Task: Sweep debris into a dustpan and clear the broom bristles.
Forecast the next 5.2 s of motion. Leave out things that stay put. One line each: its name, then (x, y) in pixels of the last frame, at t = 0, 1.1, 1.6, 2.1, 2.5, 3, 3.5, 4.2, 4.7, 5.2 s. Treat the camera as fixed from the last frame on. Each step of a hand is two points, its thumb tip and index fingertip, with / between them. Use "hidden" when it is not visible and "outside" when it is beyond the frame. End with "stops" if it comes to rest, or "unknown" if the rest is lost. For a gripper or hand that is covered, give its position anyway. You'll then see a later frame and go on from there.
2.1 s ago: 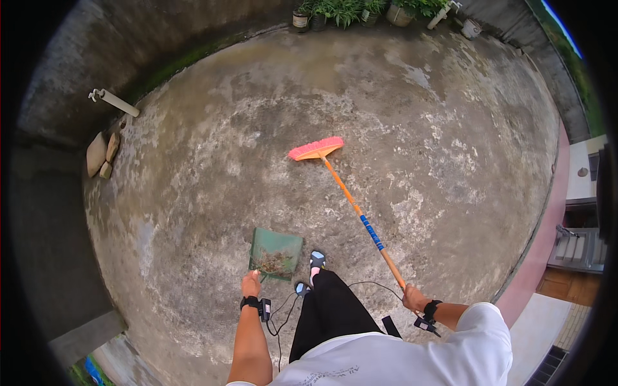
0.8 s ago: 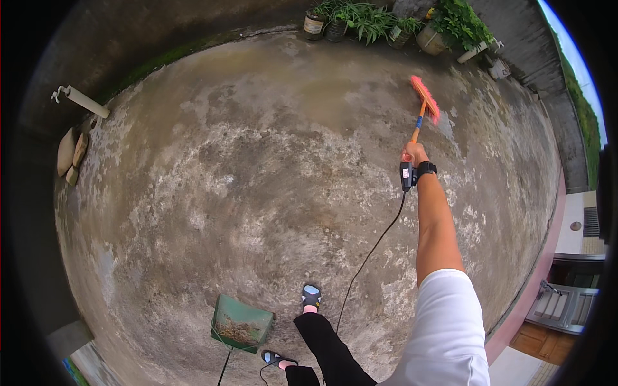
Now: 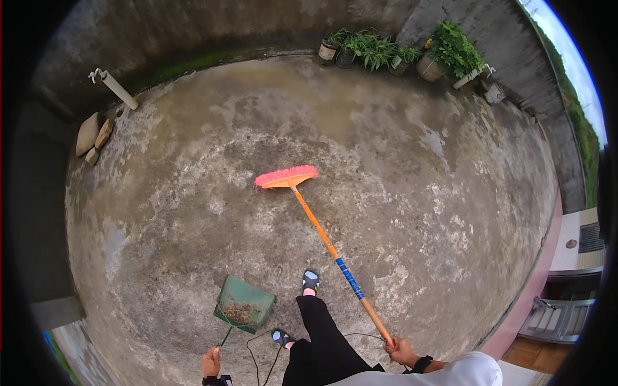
orange broom with pink bristles: (325, 241) (307, 170) (313, 197) (347, 136) (320, 277) (302, 144) (269, 132) (311, 310) (305, 309) (321, 300)
green long-handled dustpan: (244, 305) (242, 299) (241, 306) (244, 300) (238, 315) (243, 301) (241, 294) (243, 312) (253, 325) (248, 325)
left hand: (216, 347)/(220, 349) (218, 353)/(221, 353) (219, 346)/(222, 347) (219, 349)/(221, 349) (223, 341)/(224, 340) (224, 327)/(227, 327) (232, 331)/(235, 332) (237, 308)/(236, 306) (243, 319)/(243, 317) (231, 320)/(231, 319)
right hand: (385, 343)/(388, 342) (358, 256)/(361, 252) (374, 298)/(375, 297) (364, 202)/(365, 202) (401, 363)/(404, 361) (344, 219)/(344, 224) (303, 194)/(308, 199) (410, 366)/(411, 367) (378, 372)/(379, 366) (380, 368)/(382, 365)

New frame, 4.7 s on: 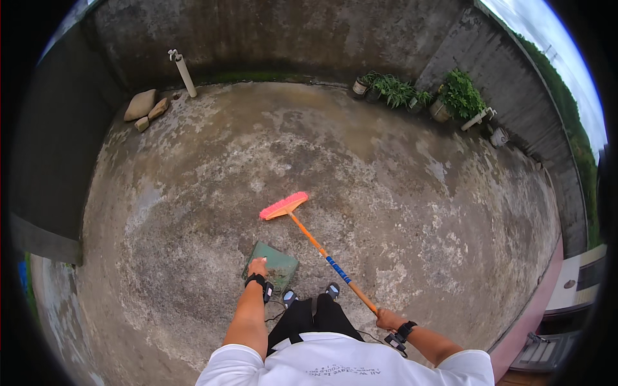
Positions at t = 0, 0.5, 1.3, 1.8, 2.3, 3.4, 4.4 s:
orange broom with pink bristles: (322, 251) (338, 235) (361, 293) (366, 306) (352, 291) (310, 269) (314, 313)
green long-handled dustpan: (272, 266) (266, 268) (275, 294) (277, 313) (269, 311) (261, 305) (259, 309)
left hand: (266, 257)/(264, 259) (254, 258)/(252, 260) (249, 272)/(247, 272) (237, 293)/(236, 293) (247, 299)/(247, 300) (255, 298)/(253, 297) (253, 303)/(253, 306)
right hand: (379, 320)/(379, 317) (381, 310)/(383, 309) (381, 367)/(381, 366) (372, 374)/(373, 372) (360, 363)/(362, 362) (342, 335)/(345, 335) (355, 379)/(357, 370)

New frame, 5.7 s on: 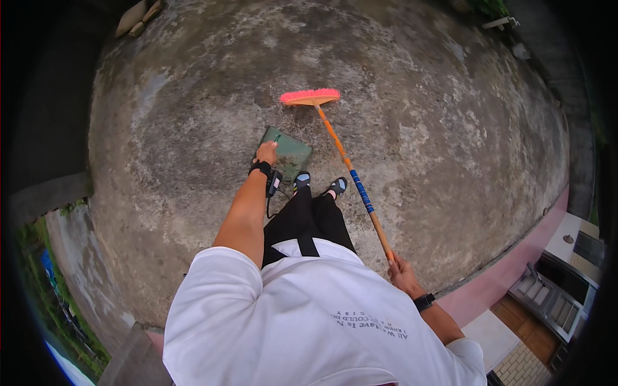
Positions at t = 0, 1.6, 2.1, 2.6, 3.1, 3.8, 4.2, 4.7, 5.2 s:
orange broom with pink bristles: (348, 162) (333, 202) (349, 124) (338, 207) (348, 90) (336, 198) (348, 101) (335, 192) (333, 145)
green long-handled dustpan: (284, 154) (281, 160) (282, 157) (278, 158) (280, 155) (277, 155) (280, 153) (274, 153) (271, 161)
left hand: (275, 140)/(275, 143) (271, 140)/(271, 142) (271, 143)/(271, 145) (272, 143)/(271, 143) (272, 144)/(271, 149) (278, 141)/(276, 142) (275, 145)/(274, 146) (273, 145)/(272, 148) (262, 154)/(262, 158)
right hand: (390, 260)/(389, 250) (396, 286)/(399, 287) (381, 215)/(386, 218) (392, 297)/(396, 296) (378, 165)/(382, 171) (397, 290)/(401, 290) (384, 182)/(388, 183) (405, 278)/(410, 276) (392, 232)/(397, 232)

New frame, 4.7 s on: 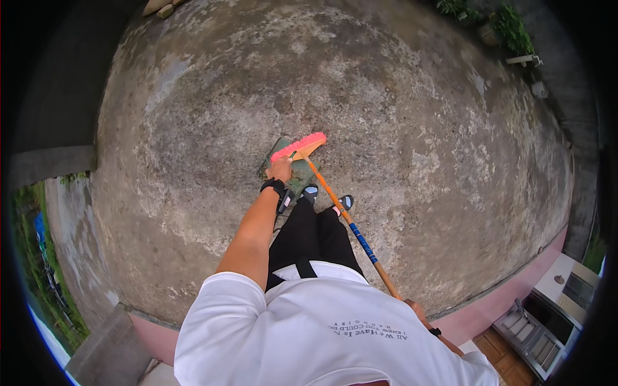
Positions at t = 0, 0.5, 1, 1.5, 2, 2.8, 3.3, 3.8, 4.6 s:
orange broom with pink bristles: (344, 212) (349, 166) (331, 161) (332, 196) (356, 233) (377, 224) (411, 206) (436, 189) (453, 182)
green long-handled dustpan: (290, 164) (285, 171) (275, 174) (272, 175) (273, 172) (278, 183) (288, 181) (304, 174) (345, 171)
left hand: (290, 156)/(288, 159) (277, 164)/(276, 166) (265, 169)/(264, 171) (261, 171)/(261, 173) (260, 164)/(260, 166) (259, 175)/(257, 176) (273, 176)/(269, 175) (281, 171)/(277, 171) (326, 163)/(320, 162)
right hand: (399, 304)/(404, 303) (393, 259)/(398, 259) (388, 254)/(393, 255) (402, 273)/(405, 270) (403, 315)/(406, 318) (430, 318)/(435, 317) (419, 299)/(423, 302) (407, 233)/(406, 234) (419, 237)/(416, 240)

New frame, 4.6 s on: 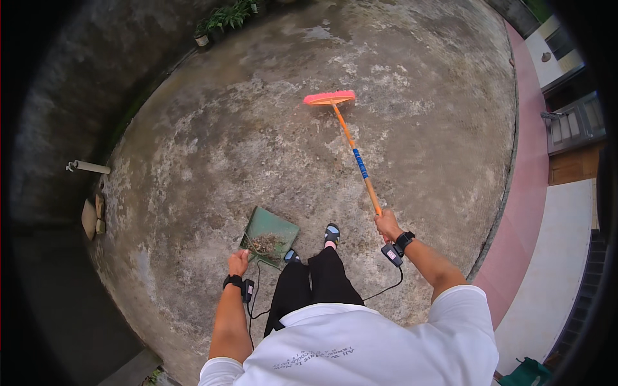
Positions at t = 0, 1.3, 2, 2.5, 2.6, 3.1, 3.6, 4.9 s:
orange broom with pink bristles: (351, 144) (318, 172) (351, 243) (318, 142) (328, 158) (346, 247) (287, 180) (356, 216)
green long-handled dustpan: (268, 236) (294, 225) (287, 235) (286, 239) (285, 238) (282, 242) (276, 249) (292, 242)
left hand: (248, 248)/(248, 249) (277, 227)/(276, 229) (276, 237)/(275, 238) (277, 242)/(275, 244) (278, 240)/(275, 242) (273, 241)/(273, 243) (272, 247)/(271, 249) (285, 244)/(283, 244)
right hand: (376, 215)/(378, 219) (387, 231)/(390, 230) (442, 294)/(441, 293) (374, 201)/(377, 199) (388, 216)/(390, 211) (439, 290)/(440, 287) (361, 225)/(364, 220) (409, 287)/(412, 285)

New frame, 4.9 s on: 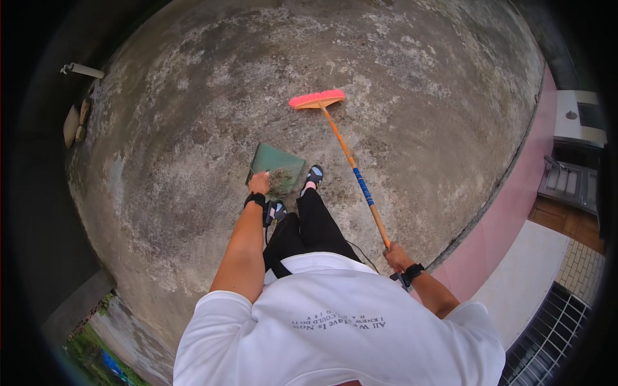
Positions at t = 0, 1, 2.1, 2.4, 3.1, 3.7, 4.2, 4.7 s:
orange broom with pink bristles: (351, 160) (394, 170) (384, 217) (363, 280) (386, 257) (402, 272) (332, 299) (366, 288)
green long-handled dustpan: (276, 170) (293, 193) (290, 221) (276, 220) (305, 237) (334, 251) (333, 255) (331, 257)
left hand: (269, 170)/(266, 170) (253, 184)/(253, 192) (240, 207)/(239, 214) (244, 206)/(242, 213) (268, 223)/(265, 227) (316, 233)/(313, 231) (333, 246)/(329, 242) (325, 248)/(323, 246)
right hand: (384, 249)/(388, 247) (396, 242)/(394, 245) (377, 283)/(376, 279) (352, 352)/(350, 353) (368, 315)/(373, 307) (368, 325)/(369, 324) (318, 373)/(321, 373) (334, 352)/(336, 351)

